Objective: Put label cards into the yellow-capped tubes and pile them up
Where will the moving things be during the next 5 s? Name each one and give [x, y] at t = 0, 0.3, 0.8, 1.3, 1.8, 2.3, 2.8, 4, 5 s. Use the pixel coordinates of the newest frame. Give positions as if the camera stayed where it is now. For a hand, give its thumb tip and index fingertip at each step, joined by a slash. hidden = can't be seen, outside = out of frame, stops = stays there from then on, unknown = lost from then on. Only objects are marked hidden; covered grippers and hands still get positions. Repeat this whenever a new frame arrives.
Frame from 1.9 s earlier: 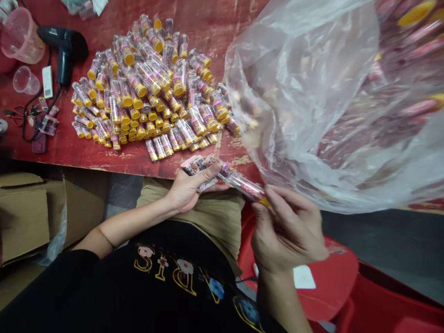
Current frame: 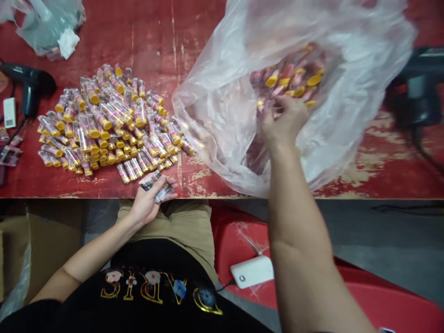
yellow-capped clear tube: hidden [261, 131] [200, 187] [212, 192] [206, 194] [185, 192] [179, 193] hidden hidden
left hand: [168, 174]/[164, 178] [177, 170]/[172, 175] [173, 174]/[166, 180] [172, 171]/[168, 177] [175, 178]/[172, 181] [179, 188]/[176, 186] [181, 195]/[176, 191] [177, 173]/[172, 179] [169, 170]/[166, 173]
right hand: [263, 109]/[266, 107] [241, 136]/[247, 133] [182, 180]/[184, 184] [212, 198]/[220, 176] [204, 199]/[219, 189] [191, 208]/[198, 193] [186, 201]/[188, 191] [260, 119]/[285, 129] [203, 188]/[209, 168]

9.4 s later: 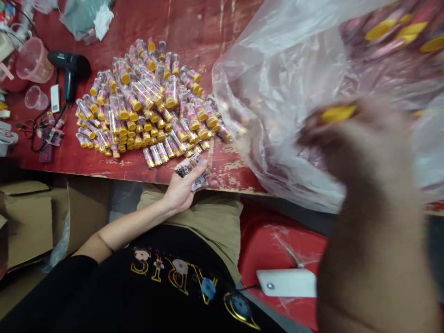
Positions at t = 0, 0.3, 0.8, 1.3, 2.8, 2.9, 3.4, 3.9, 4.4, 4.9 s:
stack of printed labels: [192, 172] [182, 173] [180, 180] [186, 182] [186, 185] [182, 181] [184, 172] [188, 167] [183, 172] [186, 179]
yellow-capped clear tube: [326, 122] [232, 185] [239, 185] [228, 189] [210, 169] [210, 122] hidden hidden hidden hidden
yellow-capped clear tube: hidden hidden hidden hidden hidden hidden hidden hidden [232, 180] [242, 180]
left hand: [213, 162]/[203, 166] [203, 163]/[195, 167] [195, 162]/[189, 172] [205, 167]/[200, 172] [204, 173]/[203, 174] [194, 167]/[196, 167] [193, 160]/[191, 163] [206, 156]/[198, 159] [202, 160]/[191, 161] [202, 159]/[196, 172]
right hand: [299, 121]/[309, 118] [204, 172]/[206, 172] [251, 188]/[254, 169] [217, 195]/[242, 186] [223, 172]/[225, 169] [219, 133]/[219, 128] unknown

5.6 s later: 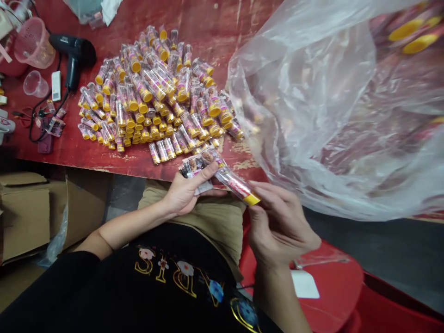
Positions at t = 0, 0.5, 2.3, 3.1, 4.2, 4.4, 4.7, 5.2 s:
stack of printed labels: [196, 173] [199, 179] [192, 158] [191, 165] [191, 170] [193, 172] [192, 175] [190, 181]
yellow-capped clear tube: [237, 184] [225, 178] hidden hidden hidden hidden hidden hidden
yellow-capped clear tube: hidden hidden [390, 108] [237, 176] [237, 189] [230, 181] [224, 180] [213, 175]
left hand: [223, 163]/[215, 167] [232, 183]/[219, 178] [210, 146]/[205, 148] [201, 144]/[197, 153] [203, 152]/[207, 152] [208, 156]/[209, 158] [218, 165]/[212, 167] [217, 178]/[210, 175]
right hand: [243, 203]/[251, 190] [230, 190]/[237, 183] [309, 121]/[316, 122] [224, 181]/[236, 160] [241, 202]/[246, 185] [234, 201]/[244, 186] [228, 201]/[239, 179] [219, 187]/[226, 177]

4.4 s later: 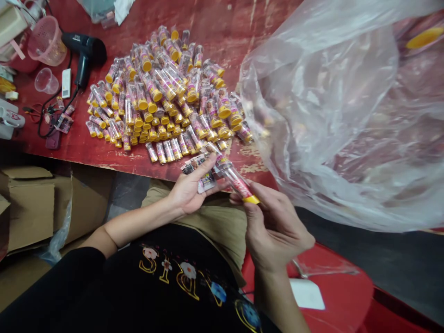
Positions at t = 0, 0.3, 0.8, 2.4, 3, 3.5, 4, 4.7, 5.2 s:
stack of printed labels: [201, 172] [200, 175] [197, 181] [182, 168] [193, 165] [202, 164] [203, 162] [206, 172] [208, 175]
yellow-capped clear tube: [239, 183] [233, 182] [221, 176] hidden hidden hidden hidden hidden hidden
yellow-capped clear tube: hidden hidden hidden [286, 171] [237, 172] [256, 166] [288, 168] [247, 184] [233, 176]
left hand: [216, 156]/[217, 159] [228, 166]/[220, 168] [227, 178]/[218, 176] [189, 157]/[190, 154] [214, 151]/[204, 150] [220, 150]/[209, 150] [220, 147]/[213, 146] [235, 155]/[223, 150] [239, 168]/[222, 163]
right hand: [242, 203]/[254, 188] [236, 203]/[249, 181] [227, 188]/[235, 178] [238, 161]/[240, 155] [210, 166]/[218, 161] [227, 156]/[228, 157] [299, 166]/[278, 152] [252, 203]/[264, 187] [239, 189]/[250, 174]

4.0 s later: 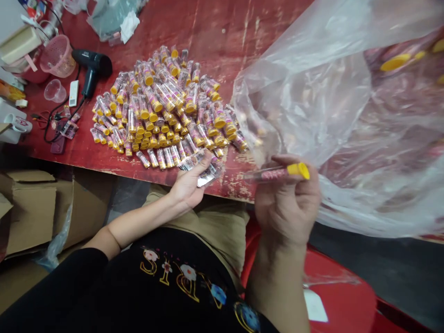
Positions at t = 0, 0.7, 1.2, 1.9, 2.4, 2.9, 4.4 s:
stack of printed labels: [201, 168] [203, 177] [204, 180] [200, 177] [192, 170] [194, 164] [192, 175]
yellow-capped clear tube: [276, 174] [241, 189] [228, 181] [220, 165] hidden hidden hidden
left hand: [216, 154]/[209, 153] [229, 161]/[218, 157] [232, 173]/[218, 169] [219, 160]/[213, 162] [204, 159]/[200, 157] [212, 153]/[202, 153] [208, 157]/[203, 162]
right hand: [285, 172]/[268, 160] [246, 206]/[255, 191] [234, 194]/[243, 179] [232, 171]/[233, 162] unknown

